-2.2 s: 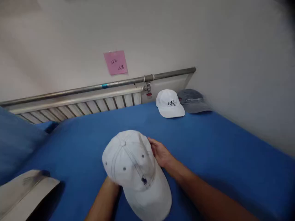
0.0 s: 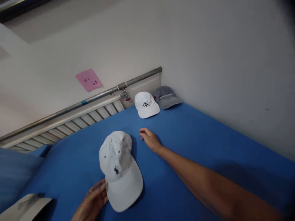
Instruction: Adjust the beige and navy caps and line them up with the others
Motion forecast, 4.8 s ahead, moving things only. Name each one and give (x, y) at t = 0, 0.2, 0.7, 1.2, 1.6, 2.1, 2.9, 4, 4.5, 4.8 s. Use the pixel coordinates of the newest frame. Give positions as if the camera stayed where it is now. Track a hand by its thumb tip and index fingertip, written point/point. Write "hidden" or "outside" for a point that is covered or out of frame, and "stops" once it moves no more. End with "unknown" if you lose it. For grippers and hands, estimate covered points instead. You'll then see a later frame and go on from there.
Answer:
white cap with navy polo logo: (120, 170) (122, 166) (118, 125) (128, 112) (127, 113) (127, 112) (127, 111) (124, 114) stops
beige cap: (27, 207) (27, 207) hidden hidden hidden hidden hidden outside (80, 148) (133, 163)
left hand: (108, 182)/(111, 177) (110, 183)/(108, 173) (111, 138)/(107, 130) (124, 120)/(122, 116) (126, 121)/(121, 118) (128, 126)/(128, 118) (127, 126)/(126, 118) outside (79, 183)/(75, 184) (102, 156)/(104, 154)
right hand: (140, 134)/(139, 131) (141, 133)/(140, 130) (144, 126)/(145, 125) (143, 126)/(143, 124) (142, 127)/(142, 125) (142, 130)/(141, 128) (142, 131)/(140, 130) (137, 141)/(135, 141) (134, 149)/(131, 143) (134, 152)/(128, 141)

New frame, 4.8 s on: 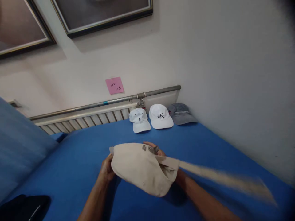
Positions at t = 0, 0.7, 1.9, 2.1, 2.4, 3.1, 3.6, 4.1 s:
beige cap: (144, 168) (138, 164) (130, 161) (130, 167) (129, 168) (132, 167) stops
left hand: (116, 153)/(117, 152) (131, 155)/(132, 147) (127, 162)/(127, 163) (123, 166)/(124, 163) (124, 169)/(125, 166) (126, 163)/(129, 160) (125, 163)/(126, 162) (126, 163)/(127, 163)
right hand: (148, 156)/(144, 145) (145, 155)/(144, 155) (139, 161)/(138, 167) (136, 164)/(137, 170) (136, 164)/(136, 164) (135, 163)/(136, 168) (135, 165)/(135, 168) (134, 167)/(134, 170)

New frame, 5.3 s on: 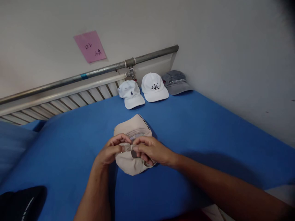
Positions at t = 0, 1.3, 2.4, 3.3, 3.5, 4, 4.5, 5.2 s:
left hand: (126, 149)/(129, 142) (129, 149)/(128, 144) (133, 150)/(130, 146) (130, 142)/(131, 142) (121, 136)/(127, 139) (129, 146)/(124, 147) (134, 151)/(132, 151) (134, 150)/(130, 154)
right hand: (134, 148)/(135, 150) (136, 148)/(137, 149) (138, 150)/(138, 145) (136, 150)/(134, 143) (137, 147)/(136, 142) (138, 149)/(136, 145) (134, 152)/(135, 147) (133, 150)/(139, 154)

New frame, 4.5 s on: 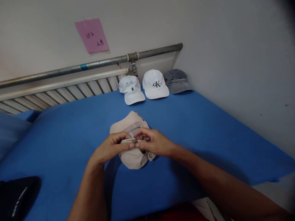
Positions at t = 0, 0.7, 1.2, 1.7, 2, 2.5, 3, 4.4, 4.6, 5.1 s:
left hand: (135, 144)/(132, 145) (134, 143)/(130, 147) (126, 143)/(127, 143) (131, 144)/(131, 143) (129, 153)/(131, 150) (132, 148)/(132, 146) (130, 143)/(132, 134) (130, 141)/(129, 135) (131, 142)/(128, 136) (132, 142)/(128, 139)
right hand: (135, 145)/(135, 141) (134, 144)/(139, 148) (136, 138)/(141, 145) (135, 145)/(128, 139) (135, 148)/(128, 146) (134, 148)/(131, 150) (135, 146)/(136, 147) (134, 143)/(136, 144) (134, 143)/(137, 142) (137, 142)/(137, 143)

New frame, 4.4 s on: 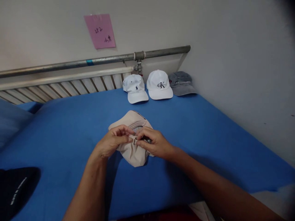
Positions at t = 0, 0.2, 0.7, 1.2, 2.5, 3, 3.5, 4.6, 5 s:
left hand: (134, 139)/(132, 133) (134, 140)/(131, 134) (135, 141)/(131, 137) (135, 141)/(130, 137) (134, 139)/(134, 138) (135, 145)/(136, 144) (136, 146)/(135, 146) (133, 147)/(136, 137) (132, 143)/(132, 145)
right hand: (137, 141)/(139, 143) (137, 141)/(140, 141) (140, 141)/(140, 142) (139, 142)/(139, 142) (138, 146)/(139, 140) (137, 144)/(138, 144) (136, 145)/(137, 144) (142, 143)/(138, 136) (147, 143)/(147, 139)

